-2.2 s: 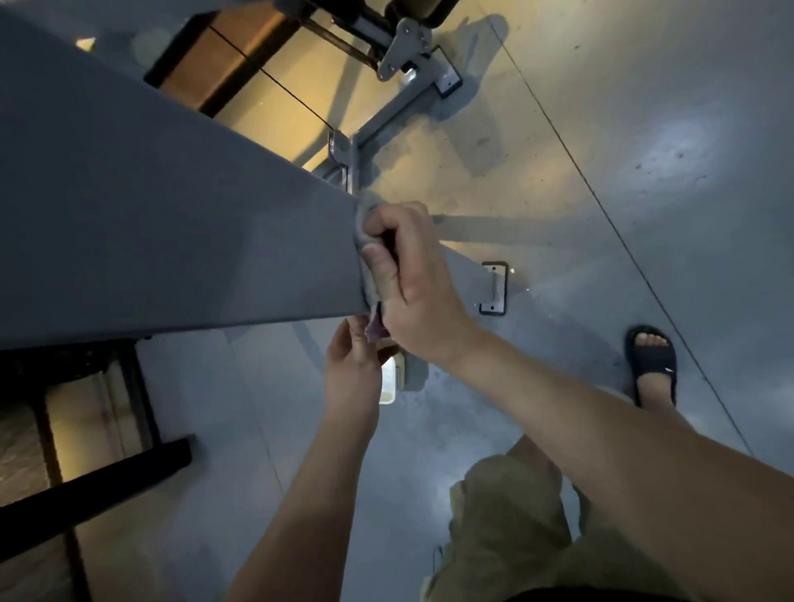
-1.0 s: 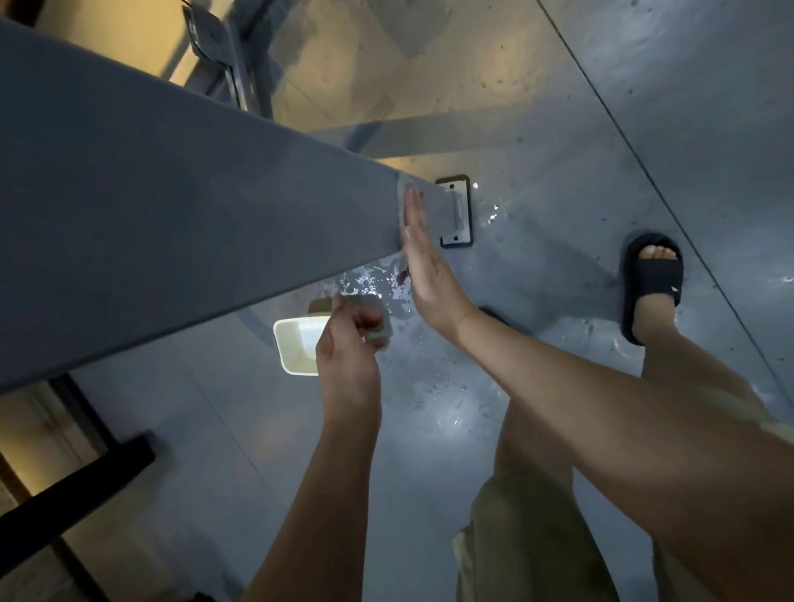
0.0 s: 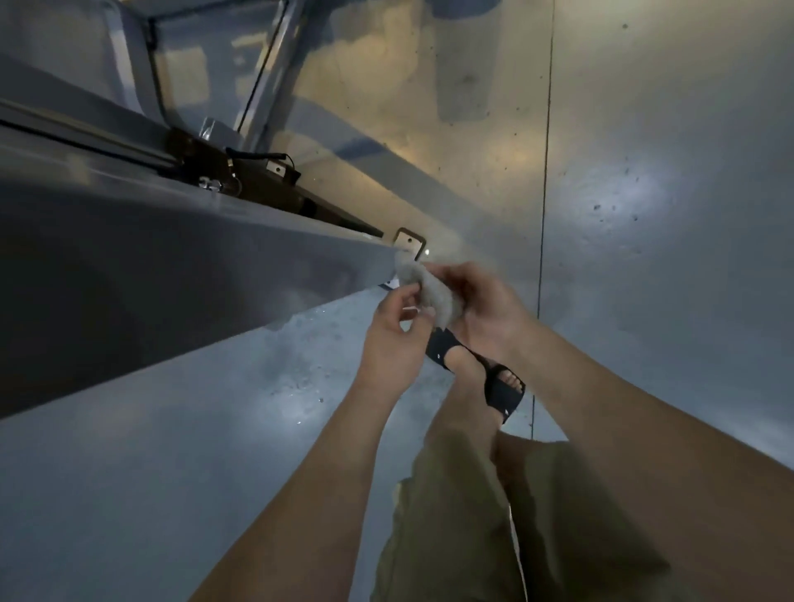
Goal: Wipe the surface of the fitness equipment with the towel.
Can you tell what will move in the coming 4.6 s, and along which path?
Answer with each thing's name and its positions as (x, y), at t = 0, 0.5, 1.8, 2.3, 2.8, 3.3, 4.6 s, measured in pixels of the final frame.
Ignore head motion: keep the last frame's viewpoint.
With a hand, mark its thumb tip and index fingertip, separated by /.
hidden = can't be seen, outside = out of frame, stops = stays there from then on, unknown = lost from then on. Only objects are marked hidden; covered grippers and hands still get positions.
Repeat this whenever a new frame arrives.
small gray towel: (429, 293) (416, 264) (370, 238) (364, 235) (376, 237) stops
left hand: (427, 307)/(426, 287) (384, 283)/(391, 284) (359, 263)/(358, 290) (360, 259)/(360, 290) (359, 262)/(362, 284) (358, 256)/(355, 285) (356, 262)/(357, 284)
right hand: (440, 275)/(420, 274) (421, 252)/(409, 244) (371, 224)/(357, 231) (368, 225)/(350, 225) (378, 228)/(359, 227) (370, 222)/(354, 224) (378, 229)/(358, 227)

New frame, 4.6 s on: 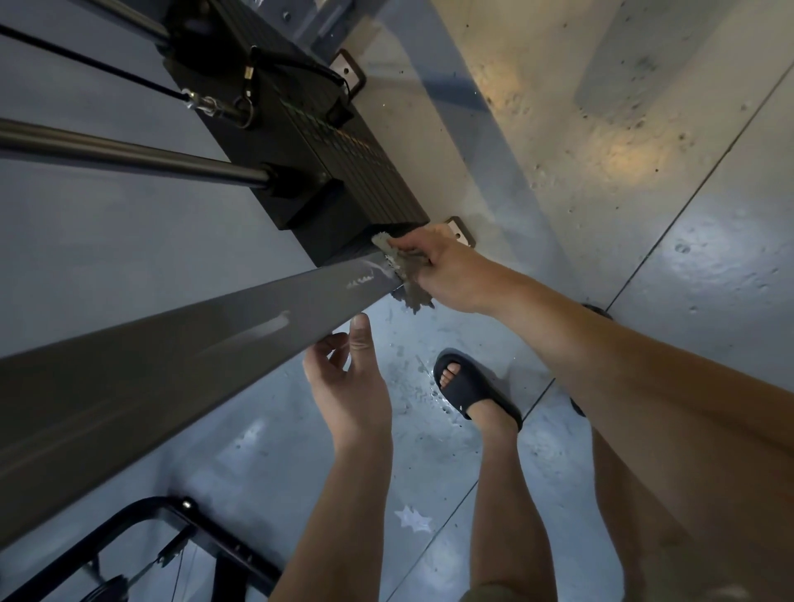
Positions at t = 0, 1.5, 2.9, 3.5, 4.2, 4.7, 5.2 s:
small gray towel: (404, 269) (382, 332) (479, 383) (448, 355) (489, 374) (544, 354) (530, 301)
left hand: (352, 315)/(346, 329) (353, 404)/(346, 386) (439, 360)/(467, 383) (429, 373)/(443, 373) (419, 347)/(457, 341) (475, 362)/(478, 327) (459, 333)/(469, 296)
right hand: (409, 263)/(387, 244) (385, 294)/(356, 297) (491, 317)/(496, 330) (491, 333)/(466, 336) (554, 361)/(564, 369) (589, 351)/(596, 289) (592, 314)/(576, 271)

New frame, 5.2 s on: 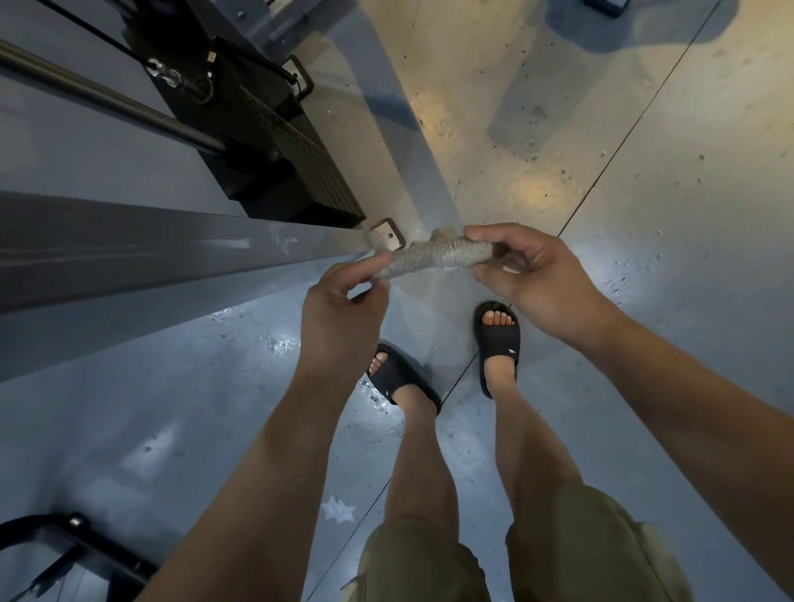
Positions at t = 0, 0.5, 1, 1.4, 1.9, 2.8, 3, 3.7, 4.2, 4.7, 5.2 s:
small gray towel: (434, 254) (450, 272) (405, 283) (394, 283) (383, 292) (294, 232) (292, 237) (310, 238) (337, 240) (246, 250) (190, 262)
left hand: (383, 278)/(391, 248) (393, 271)/(388, 287) (375, 240)/(397, 256) (374, 278)/(387, 266) (353, 284)/(361, 275) (271, 314)/(281, 310) (270, 314)/(265, 307) (238, 285)/(230, 300) (242, 291)/(232, 302) (213, 324)/(180, 340) (89, 330)/(79, 358)
right hand: (477, 268)/(465, 234) (483, 251)/(502, 259) (462, 212)/(421, 260) (412, 270)/(419, 275) (377, 268)/(377, 268) (294, 216)/(292, 227) (283, 213)/(298, 229) (302, 213)/(302, 240) (333, 223)/(316, 231) (244, 212)/(216, 213) (175, 217)/(152, 223)

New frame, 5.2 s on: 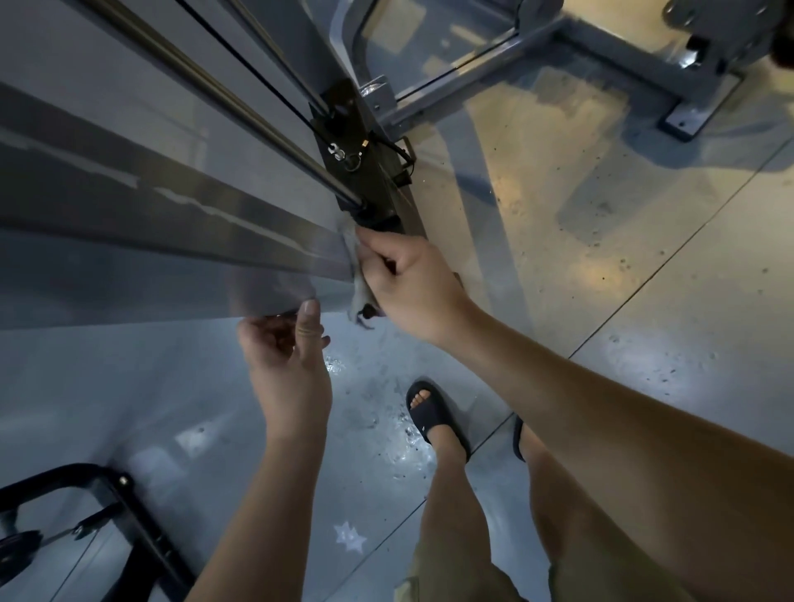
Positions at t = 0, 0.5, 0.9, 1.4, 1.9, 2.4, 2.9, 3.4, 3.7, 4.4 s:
small gray towel: (356, 273) (357, 280) (329, 263) (321, 261) (269, 272) (204, 258) (76, 201) (24, 188) (162, 210) hidden
left hand: (307, 298)/(286, 314) (298, 304)/(289, 310) (287, 309)/(284, 314) (166, 302)/(82, 304) (172, 299)/(118, 316) (168, 310)/(78, 286) unknown
right hand: (360, 247)/(341, 247) (357, 244)/(334, 236) (335, 231)/(308, 211) (325, 211)/(311, 242) (271, 203)/(248, 200) (185, 163)/(145, 170) (59, 117)/(68, 136) (5, 251)/outside (201, 170)/(116, 138) unknown

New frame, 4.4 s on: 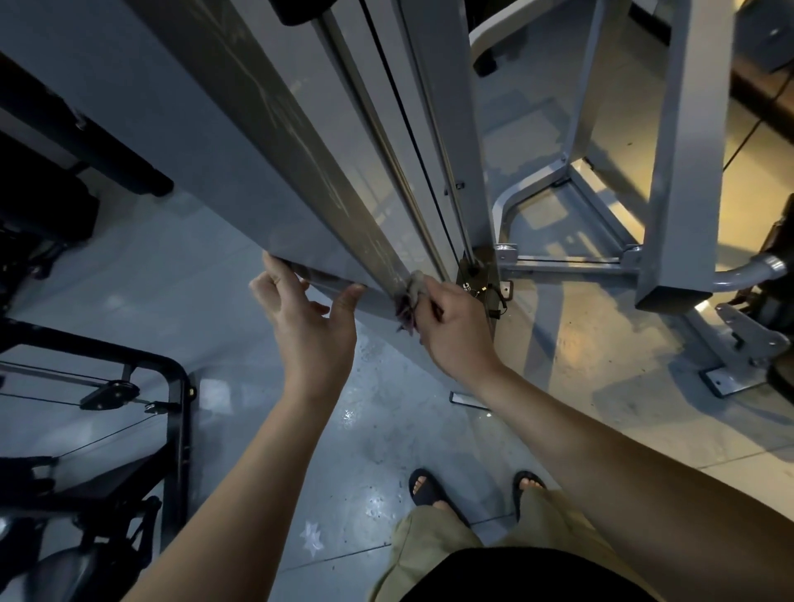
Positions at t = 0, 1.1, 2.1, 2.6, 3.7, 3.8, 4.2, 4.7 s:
small gray towel: (411, 300) (412, 297) (377, 237) (389, 285) (445, 316) (446, 322) (439, 309) (447, 313)
left hand: (353, 288)/(265, 239) (354, 289)/(288, 246) (348, 294)/(277, 242) (320, 294)/(280, 234) (405, 312)/(423, 327) (401, 318)/(417, 338) (392, 303)/(441, 303) (423, 324)/(426, 318)
right hand: (424, 294)/(414, 305) (419, 287)/(406, 293) (388, 228)/(385, 197) (392, 287)/(398, 266) (455, 267)/(438, 277) (457, 283)/(451, 284) (448, 327)/(454, 309) (460, 304)/(441, 289)

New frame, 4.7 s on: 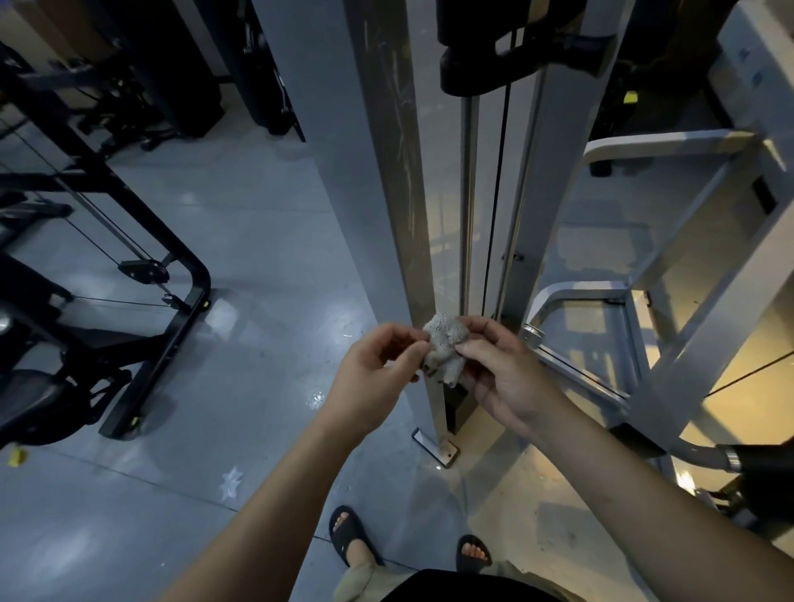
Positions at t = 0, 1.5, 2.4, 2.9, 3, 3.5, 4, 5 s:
small gray towel: (444, 346) (419, 295) (402, 161) (406, 136) (413, 203) (402, 183) (394, 51) (375, 90)
left hand: (422, 344)/(427, 341) (364, 218)/(356, 199) (365, 213)/(358, 207) (326, 114)/(328, 80) (327, 115)/(325, 83) (327, 113)/(320, 85) (327, 108)/(320, 75) (328, 111)/(322, 92)
right hand: (458, 346)/(450, 327) (421, 290)/(417, 287) (424, 166)/(419, 158) (423, 146)/(417, 135) (426, 208)/(418, 194) (421, 190)/(409, 170) (424, 57)/(408, 48) (397, 93)/(386, 86)

